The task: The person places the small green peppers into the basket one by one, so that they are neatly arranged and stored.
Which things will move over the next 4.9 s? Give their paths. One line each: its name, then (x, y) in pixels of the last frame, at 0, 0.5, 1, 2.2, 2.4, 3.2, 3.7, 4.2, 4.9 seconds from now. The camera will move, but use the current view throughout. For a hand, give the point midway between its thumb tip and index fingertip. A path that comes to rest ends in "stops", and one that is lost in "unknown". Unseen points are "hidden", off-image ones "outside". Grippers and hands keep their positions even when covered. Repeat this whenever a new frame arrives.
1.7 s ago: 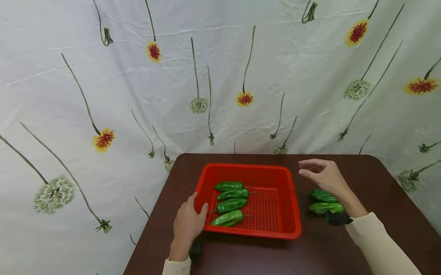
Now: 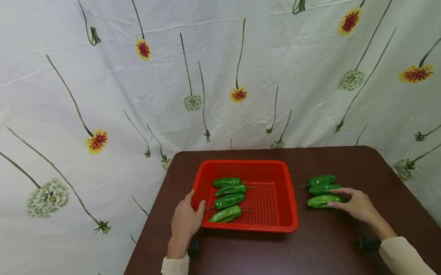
light green pepper: (324, 202) (322, 201) (323, 201) (328, 194) (332, 190) (307, 163) (282, 154) (267, 155) (240, 160)
right hand: (319, 197) (316, 201) (316, 202) (323, 197) (326, 192) (303, 165) (278, 156) (263, 156) (237, 161)

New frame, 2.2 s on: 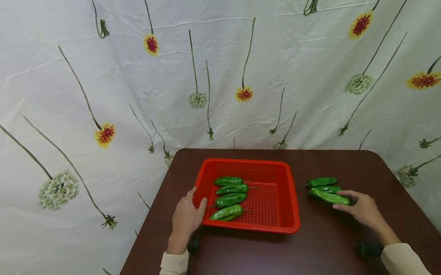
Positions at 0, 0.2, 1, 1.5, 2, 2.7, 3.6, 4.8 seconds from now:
light green pepper: (331, 197) (335, 193) (311, 164) (287, 154) (271, 155) (245, 158) (225, 177) (224, 184)
right hand: (325, 199) (328, 195) (306, 167) (281, 157) (266, 156) (240, 160) (220, 178) (219, 185)

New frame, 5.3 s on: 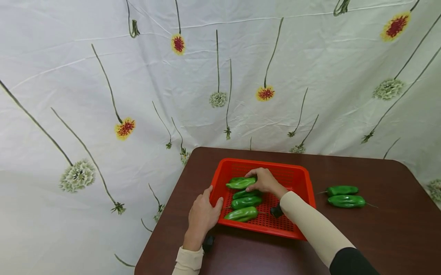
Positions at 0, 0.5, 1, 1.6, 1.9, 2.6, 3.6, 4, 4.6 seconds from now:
right hand: (236, 184) (237, 184) (237, 181) (237, 171) (242, 164) (273, 148) (324, 158) (338, 170) (343, 186)

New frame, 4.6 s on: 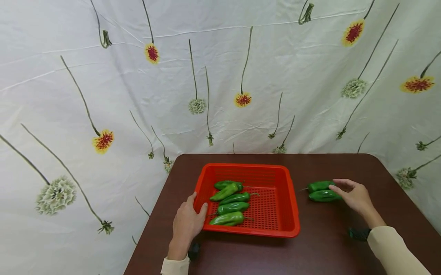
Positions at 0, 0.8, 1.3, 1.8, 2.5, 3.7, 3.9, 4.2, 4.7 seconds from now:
large dark green pepper: (325, 196) (325, 196) (325, 196) (325, 197) (326, 198) (319, 176) (315, 171) (307, 166) (287, 161)
right hand: (322, 183) (322, 190) (321, 194) (320, 195) (319, 196) (313, 174) (309, 168) (302, 163) (282, 158)

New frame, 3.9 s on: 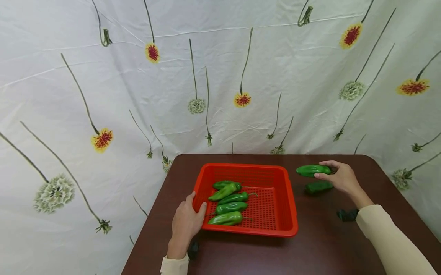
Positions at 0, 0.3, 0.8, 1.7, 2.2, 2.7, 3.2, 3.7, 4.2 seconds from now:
large dark green pepper: (314, 170) (306, 165) (287, 160) (254, 167) (237, 177) (227, 184) (225, 193) (225, 198) (225, 201)
right hand: (307, 169) (300, 163) (281, 159) (249, 166) (232, 175) (222, 182) (220, 191) (220, 196) (220, 198)

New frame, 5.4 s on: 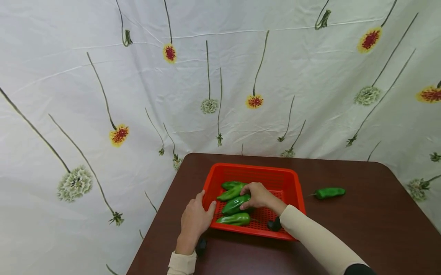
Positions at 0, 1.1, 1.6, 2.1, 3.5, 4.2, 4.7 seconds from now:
right hand: (231, 202) (230, 196) (231, 186) (244, 168) (314, 161) (334, 177) (329, 184)

